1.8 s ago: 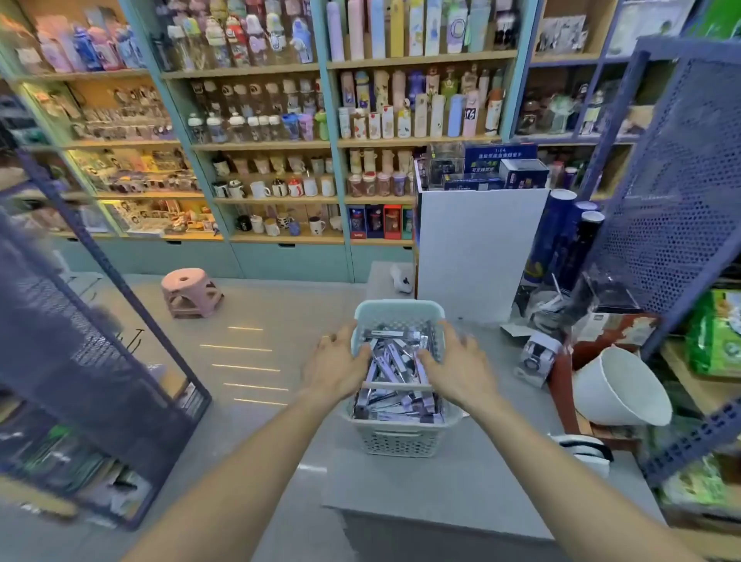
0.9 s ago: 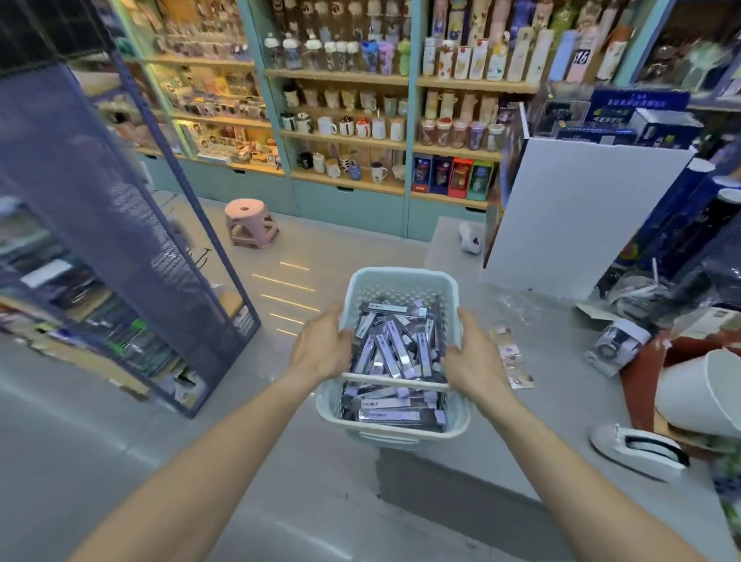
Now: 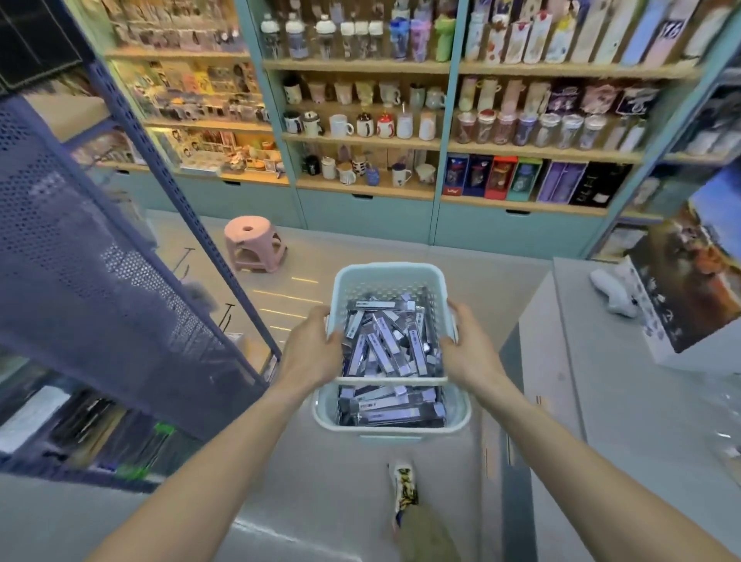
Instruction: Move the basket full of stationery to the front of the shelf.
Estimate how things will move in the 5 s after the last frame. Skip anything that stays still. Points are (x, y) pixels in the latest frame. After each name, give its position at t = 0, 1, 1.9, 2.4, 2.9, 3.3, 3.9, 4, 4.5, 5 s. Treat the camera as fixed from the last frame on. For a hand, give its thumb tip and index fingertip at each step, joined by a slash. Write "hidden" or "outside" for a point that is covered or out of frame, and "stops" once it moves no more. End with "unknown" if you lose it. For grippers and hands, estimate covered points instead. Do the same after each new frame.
light blue basket of stationery: (390, 350) (298, 182) (190, 172) (134, 197) (120, 235) (175, 265) (223, 314) (225, 317) (222, 324) (219, 330)
left hand: (339, 326)/(333, 306) (258, 141)/(253, 136) (159, 123)/(148, 124) (88, 149)/(77, 151) (67, 191)/(49, 190) (134, 242)/(114, 243) (202, 297)/(185, 301) (205, 300)/(189, 303) (208, 304)/(189, 306) (215, 290)/(204, 297)
right hand: (445, 338)/(448, 296) (308, 128)/(303, 114) (186, 102)/(179, 101) (119, 126)/(117, 126) (89, 172)/(98, 176) (151, 217)/(150, 218) (215, 277)/(214, 277) (218, 280)/(219, 281) (216, 284)/(218, 286) (219, 274)/(217, 279)

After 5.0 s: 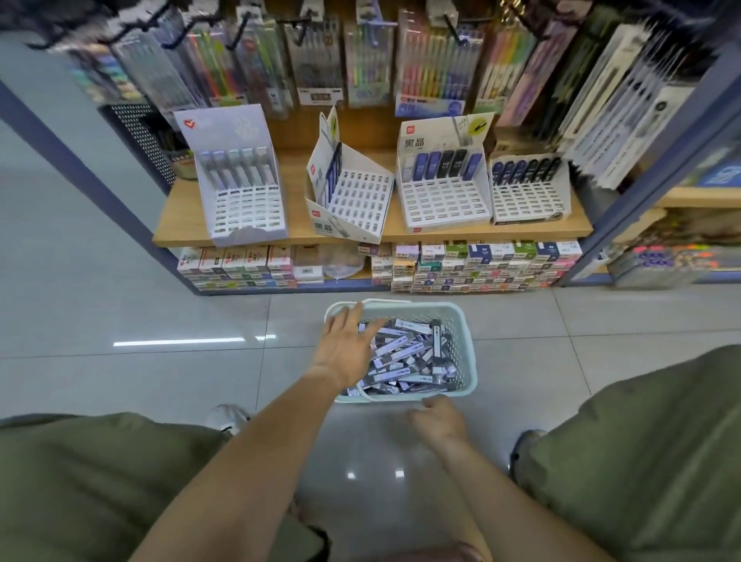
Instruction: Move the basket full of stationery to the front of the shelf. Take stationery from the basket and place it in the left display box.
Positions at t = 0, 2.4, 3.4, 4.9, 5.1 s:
pink plastic stool: hidden (392, 559) (399, 447) hidden hidden
slim lavender pencil lead case: hidden hidden hidden (407, 290) (391, 257)
slim lavender pencil lead case: hidden hidden hidden (389, 288) (371, 255)
slim lavender pencil lead case: hidden hidden hidden (395, 299) (381, 270)
left hand: (370, 345)/(382, 311) (389, 515)/(391, 519) (380, 334)/(376, 307) (396, 292)/(403, 296) (389, 250)/(399, 267)
right hand: (401, 415)/(413, 408) (404, 526)/(402, 525) (411, 323)/(394, 302) (414, 300)/(414, 295) (396, 280)/(397, 275)

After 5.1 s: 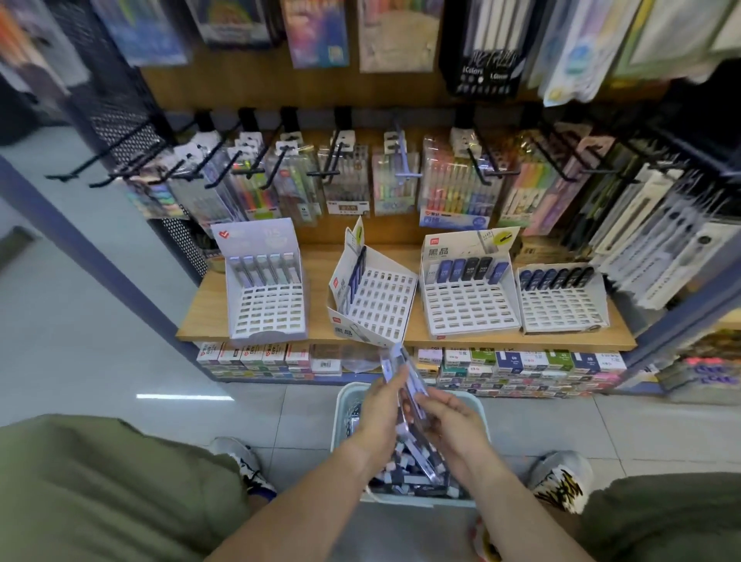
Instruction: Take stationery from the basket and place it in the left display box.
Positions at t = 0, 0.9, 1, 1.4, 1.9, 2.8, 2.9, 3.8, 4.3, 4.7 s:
white slotted display box with pointed header card: (374, 295) (358, 290) (366, 293) (365, 299) (365, 283) (368, 278) stops
slim lavender pencil lead case: (410, 373) (302, 299) (302, 296) (303, 275) (297, 264) (220, 256) (213, 253) (211, 264) (205, 258) (205, 258)
slim lavender pencil lead case: (389, 371) (279, 293) (281, 289) (281, 265) (273, 253) (212, 303) (210, 298) (204, 291) (206, 280) (215, 245)
slim lavender pencil lead case: (399, 388) (289, 305) (290, 302) (289, 278) (283, 269) (216, 302) (215, 300) (212, 301) (218, 299) (227, 316)
left hand: (408, 369)/(419, 385) (304, 300)/(316, 310) (307, 298)/(315, 306) (307, 277)/(313, 281) (299, 267)/(306, 270) (228, 293)/(238, 302) (226, 291)/(237, 301) (223, 300)/(230, 298) (231, 296)/(239, 294) (229, 306)/(238, 297)
right hand: (415, 401)/(416, 392) (358, 283)/(335, 249) (362, 277)/(326, 251) (335, 267)/(333, 260) (354, 242)/(351, 224) (243, 246)/(244, 228) (236, 248)/(234, 231) (233, 263)/(226, 255) (230, 275)/(232, 254) (252, 245)/(252, 230)

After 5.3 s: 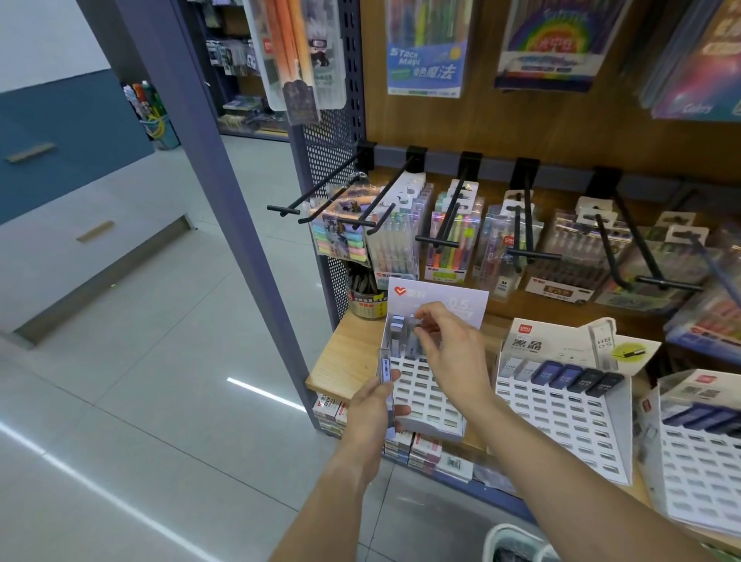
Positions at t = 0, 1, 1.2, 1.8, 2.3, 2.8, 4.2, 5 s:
slim lavender pencil lead case: (387, 382) (405, 368) (397, 372) (413, 340) (403, 340) (403, 352) stops
left hand: (390, 380)/(399, 372) (407, 379)/(392, 363) (402, 365)/(391, 358) (374, 379)/(360, 353) (385, 383)/(390, 355) (389, 396)/(393, 365) outside outside
right hand: (419, 331)/(418, 318) (428, 361)/(432, 336) (414, 399)/(416, 392) (422, 336)/(428, 322) (411, 333)/(404, 322) (425, 355)/(416, 331) outside outside

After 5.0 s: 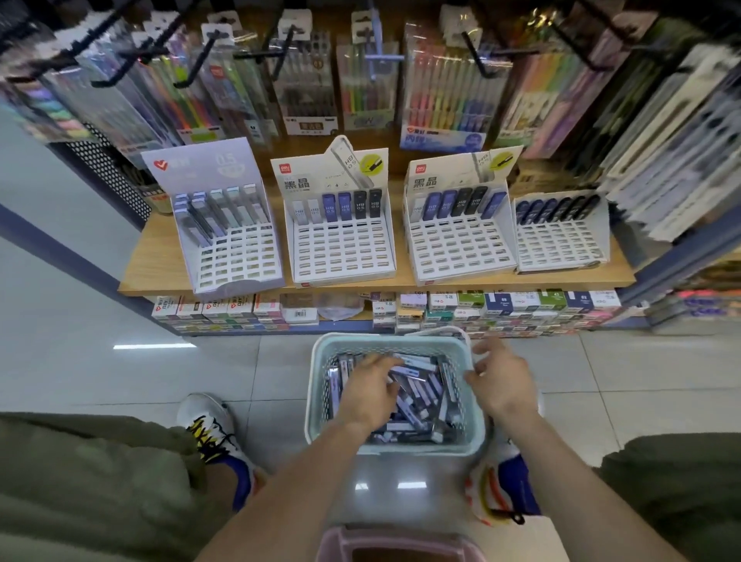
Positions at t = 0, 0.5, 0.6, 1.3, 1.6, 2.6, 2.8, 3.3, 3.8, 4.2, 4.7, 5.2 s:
slim lavender pencil lead case: hidden hidden hidden (384, 345) (307, 283) (208, 210) (209, 215) (207, 218) hidden hidden hidden hidden
slim lavender pencil lead case: hidden hidden hidden (369, 349) (292, 281) (189, 262) (195, 260) (196, 254) (192, 245) (187, 216) (186, 224) (191, 233)
left hand: (393, 378)/(403, 355) (400, 386)/(385, 385) (404, 388)/(382, 383) (376, 360)/(368, 357) (298, 289)/(295, 287) (185, 260)/(189, 259) (185, 257)/(195, 246) (184, 245)/(175, 237) (186, 235)/(180, 229) (191, 271)/(175, 234) (192, 275)/(193, 232) (191, 275)/(192, 232)
right hand: (469, 371)/(477, 352) (417, 383)/(406, 367) (420, 388)/(408, 368) (378, 373)/(389, 380) (304, 296)/(312, 315) (207, 199)/(192, 176) (208, 205)/(195, 183) (199, 206)/(187, 191) (168, 220)/(162, 196) (184, 207)/(174, 189) (177, 217)/(169, 209) (181, 223)/(174, 218)

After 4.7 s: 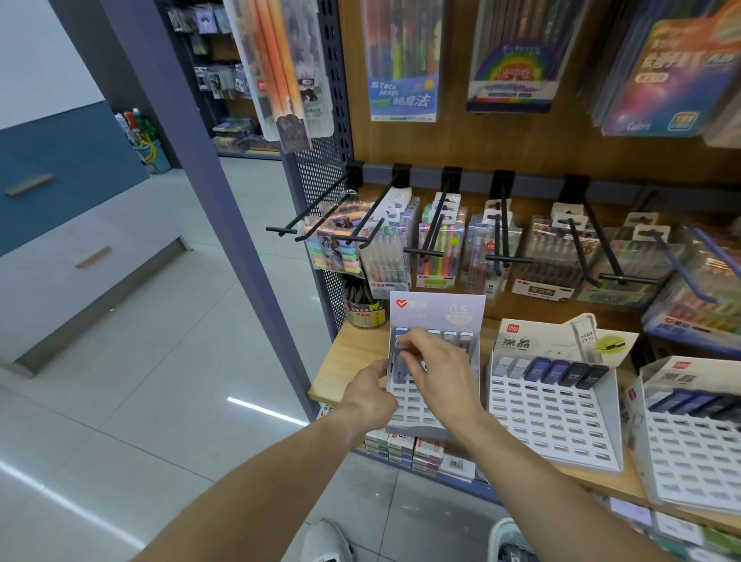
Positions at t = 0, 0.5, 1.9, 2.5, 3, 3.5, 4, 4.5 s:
slim pencil lead case with pale pink cap: hidden hidden hidden outside outside (519, 428) (493, 340) (471, 351)
small bunch of lavender pencil lead cases: hidden hidden hidden outside (541, 548) (461, 391) (424, 384) (426, 392)
left hand: (388, 407)/(392, 359) (388, 407)/(392, 359) outside outside (571, 555)/(562, 560) (498, 423)/(488, 411) (425, 389)/(437, 398) (430, 393)/(439, 389)
right hand: (405, 355)/(402, 348) (402, 359)/(397, 353) outside outside outside (518, 408)/(542, 377) (487, 346)/(494, 332) (473, 355)/(474, 340)

